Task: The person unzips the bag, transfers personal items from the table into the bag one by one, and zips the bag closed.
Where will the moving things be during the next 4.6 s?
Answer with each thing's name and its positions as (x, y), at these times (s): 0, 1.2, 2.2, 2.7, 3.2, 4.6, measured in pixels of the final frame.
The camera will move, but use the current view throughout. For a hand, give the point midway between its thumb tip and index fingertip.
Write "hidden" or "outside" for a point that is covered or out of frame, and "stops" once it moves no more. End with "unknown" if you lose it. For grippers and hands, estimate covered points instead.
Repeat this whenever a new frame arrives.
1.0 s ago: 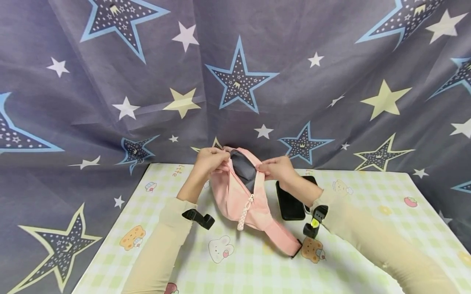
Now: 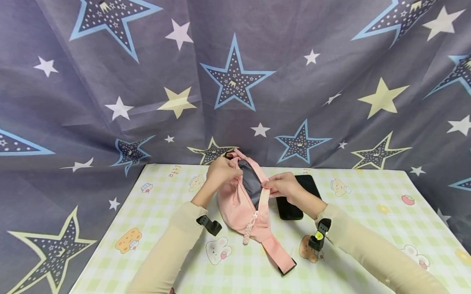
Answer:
right hand: (257, 184) (259, 189) (259, 186) (261, 178) (280, 167) (302, 181)

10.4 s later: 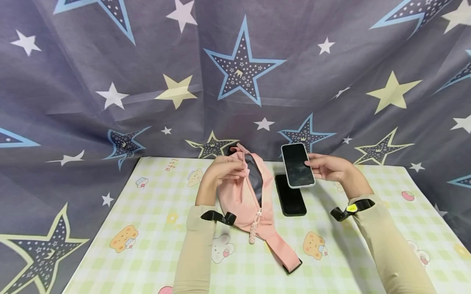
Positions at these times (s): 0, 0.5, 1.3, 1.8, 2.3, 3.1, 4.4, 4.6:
phone in white case: (298, 165) (281, 160) (267, 177) (265, 184) (264, 185) (257, 176) (255, 185) (253, 183)
right hand: (298, 161) (280, 154) (264, 168) (262, 174) (262, 174) (254, 168) (247, 177) (246, 175)

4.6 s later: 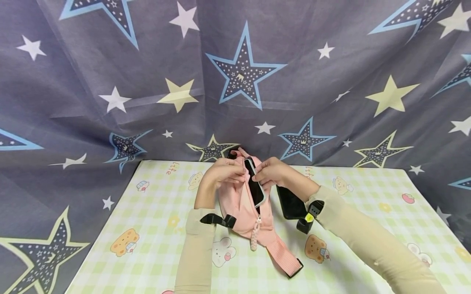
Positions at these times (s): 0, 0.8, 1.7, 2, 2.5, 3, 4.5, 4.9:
right hand: (247, 178) (244, 175) (243, 180) (243, 182) (244, 183) (246, 184) (253, 172) (265, 170)

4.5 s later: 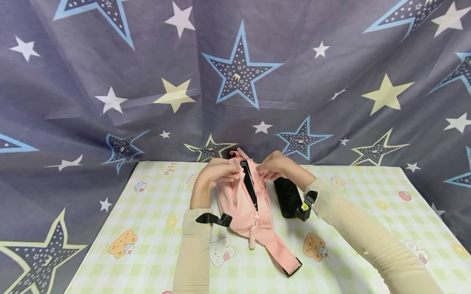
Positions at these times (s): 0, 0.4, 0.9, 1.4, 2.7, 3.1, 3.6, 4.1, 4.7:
right hand: (251, 172) (263, 169) (275, 179) (278, 182) (279, 184) (279, 182) (278, 184) (280, 185) (286, 185)

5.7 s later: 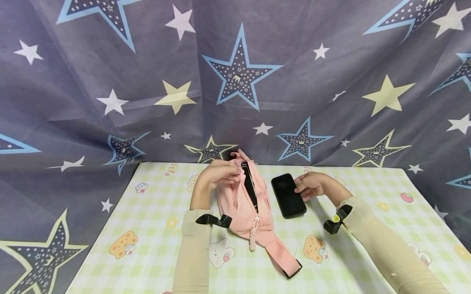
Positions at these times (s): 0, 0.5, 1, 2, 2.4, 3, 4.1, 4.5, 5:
black phone: (288, 196) (288, 195) (286, 194) (281, 180) (277, 177) (264, 183) (260, 193) (261, 193) (258, 188)
right hand: (288, 186) (287, 186) (286, 184) (279, 172) (276, 167) (261, 171) (256, 184) (258, 185) (256, 181)

